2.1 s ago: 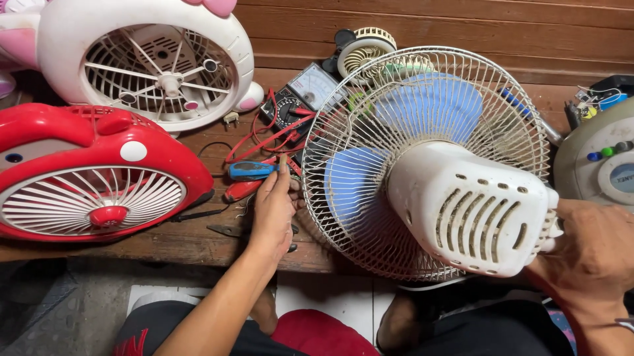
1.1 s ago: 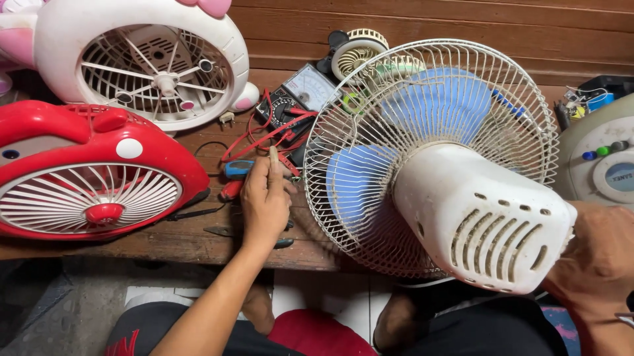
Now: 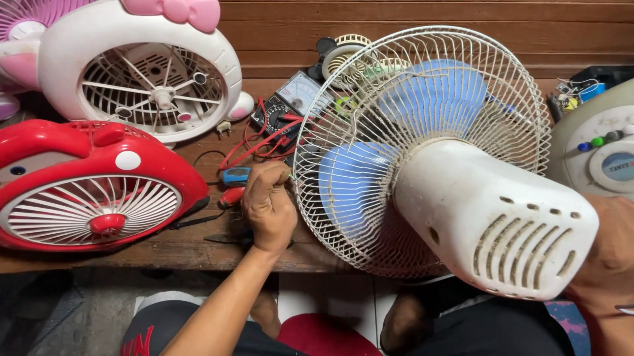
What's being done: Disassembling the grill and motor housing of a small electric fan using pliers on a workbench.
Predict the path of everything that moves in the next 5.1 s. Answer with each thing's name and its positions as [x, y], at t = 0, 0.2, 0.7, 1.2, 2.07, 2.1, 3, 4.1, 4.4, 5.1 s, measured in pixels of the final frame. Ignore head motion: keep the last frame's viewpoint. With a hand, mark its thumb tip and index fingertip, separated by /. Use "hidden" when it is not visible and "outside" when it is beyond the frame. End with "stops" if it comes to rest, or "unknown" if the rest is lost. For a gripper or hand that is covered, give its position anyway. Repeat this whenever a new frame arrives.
left hand: [275, 175]/[287, 176] [274, 177]/[290, 173] [285, 166]/[297, 176] [295, 160]/[292, 188] [283, 183]/[295, 181] [283, 183]/[295, 181] [280, 189]/[292, 190] [290, 178]/[301, 189] [294, 179]/[293, 199] [274, 179]/[279, 179]
right hand: [539, 216]/[574, 226] [549, 209]/[565, 217] [542, 210]/[548, 210] [533, 215]/[551, 210] [534, 217]/[548, 214] [529, 219]/[547, 214] [530, 216]/[546, 211] [522, 215]/[546, 210] [515, 226]/[542, 209] [531, 219]/[546, 214]

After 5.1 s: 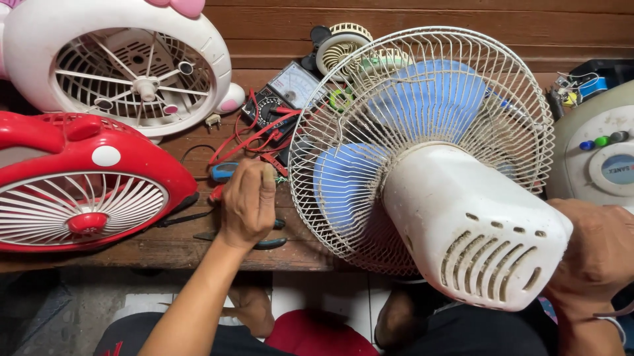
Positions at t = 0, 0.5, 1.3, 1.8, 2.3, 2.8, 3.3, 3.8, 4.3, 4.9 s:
white desk fan with blue blades and wire grill: [450, 182] [448, 181] [452, 181] [448, 181] [446, 177] [430, 170] [427, 180] [426, 187] stops
left hand: [266, 174]/[272, 174] [287, 175]/[285, 199] [280, 173]/[286, 168] [285, 174]/[287, 176] [276, 175]/[277, 185] [267, 178]/[268, 193] [264, 180]/[268, 189] [274, 187]/[274, 205] [271, 188]/[275, 195] [267, 186]/[272, 192]
right hand: [532, 215]/[548, 210] [528, 216]/[543, 206] [539, 216]/[551, 210] [537, 207]/[551, 206] [515, 213]/[540, 203] [503, 207]/[528, 186] [506, 230]/[518, 182] [482, 256]/[531, 234] [292, 197]/[287, 182] [296, 230]/[290, 178]

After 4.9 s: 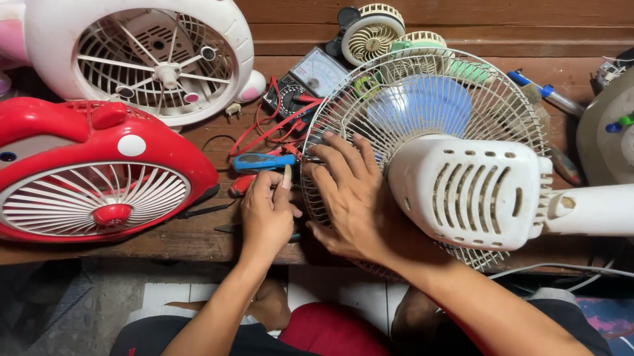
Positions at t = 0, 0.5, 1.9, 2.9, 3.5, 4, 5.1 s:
left hand: [282, 180]/[286, 186] [284, 179]/[283, 184] [289, 185]/[296, 207] [285, 191]/[288, 189] [302, 198]/[297, 181] [293, 186]/[294, 180] [283, 189]/[287, 195]
right hand: [312, 226]/[307, 172] [313, 225]/[310, 175] [336, 253]/[323, 209] stops

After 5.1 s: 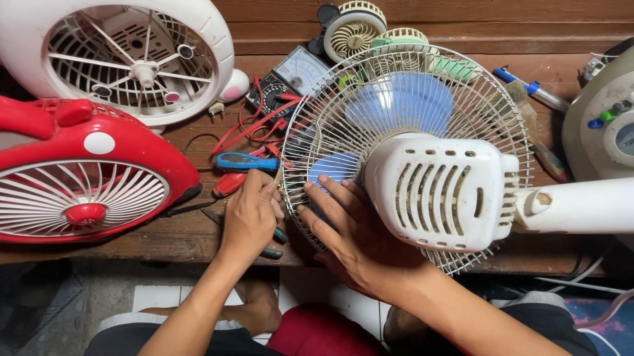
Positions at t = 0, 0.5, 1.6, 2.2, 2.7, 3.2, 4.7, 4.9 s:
left hand: [266, 187]/[270, 194] [247, 195]/[272, 183] [281, 190]/[277, 186] [284, 189]/[280, 198] [281, 183]/[273, 192] [279, 176]/[274, 188] [267, 177]/[267, 184] [269, 173]/[264, 179]
right hand: [319, 255]/[302, 210] [319, 254]/[303, 210] [319, 254]/[303, 208] [318, 254]/[304, 211] [320, 256]/[306, 210] [320, 255]/[305, 206] [309, 239]/[299, 207] [269, 269]/[260, 247]

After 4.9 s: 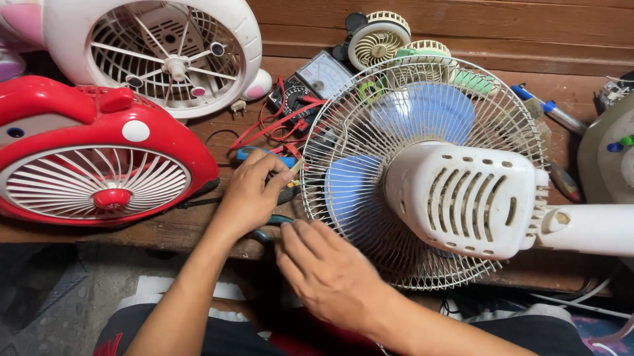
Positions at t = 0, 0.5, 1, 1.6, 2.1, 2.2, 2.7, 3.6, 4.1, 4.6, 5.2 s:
needle-nose pliers with teal handles: [260, 227] [282, 239] [308, 252] [300, 240] [300, 238] [300, 240] [301, 238] [294, 247] [284, 247] [289, 253] [276, 197]
left hand: [288, 171]/[283, 177] [291, 172]/[279, 182] [287, 175]/[288, 183] [288, 178]/[288, 184] [288, 176]/[288, 183] [289, 176]/[288, 183] [288, 177]/[288, 184] [280, 156]/[292, 157] [280, 200]/[282, 202] [268, 189]/[268, 183] [279, 180]/[295, 171]
right hand: [288, 263]/[279, 242] [259, 252]/[257, 234] [299, 259]/[294, 262] [295, 243]/[291, 246] [295, 241]/[291, 245] [295, 242]/[292, 244] [295, 240]/[290, 242] [292, 249]/[291, 251] [278, 255]/[281, 248] [288, 262]/[291, 260] [266, 239]/[285, 184]

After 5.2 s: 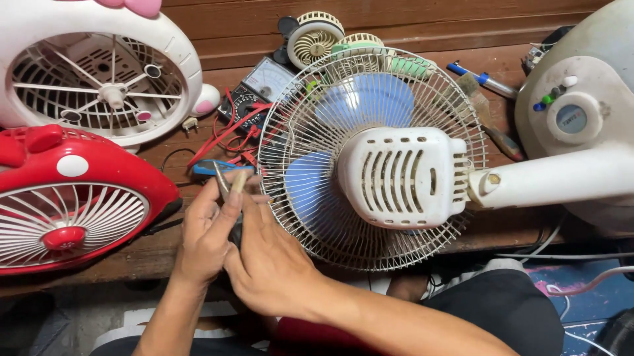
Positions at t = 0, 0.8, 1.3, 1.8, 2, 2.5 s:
needle-nose pliers with teal handles: [231, 206] [229, 175] [225, 193] [219, 215] stops
left hand: [228, 188]/[248, 177] [238, 167]/[217, 156] [252, 150]/[240, 143] [282, 140]/[263, 134] [281, 147]/[263, 135] [251, 136]/[251, 130]
right hand: [226, 248]/[239, 191] [400, 215]/[399, 158] [505, 216]/[515, 145] [490, 210]/[505, 174] [505, 196]/[511, 182] [494, 192]/[511, 165]

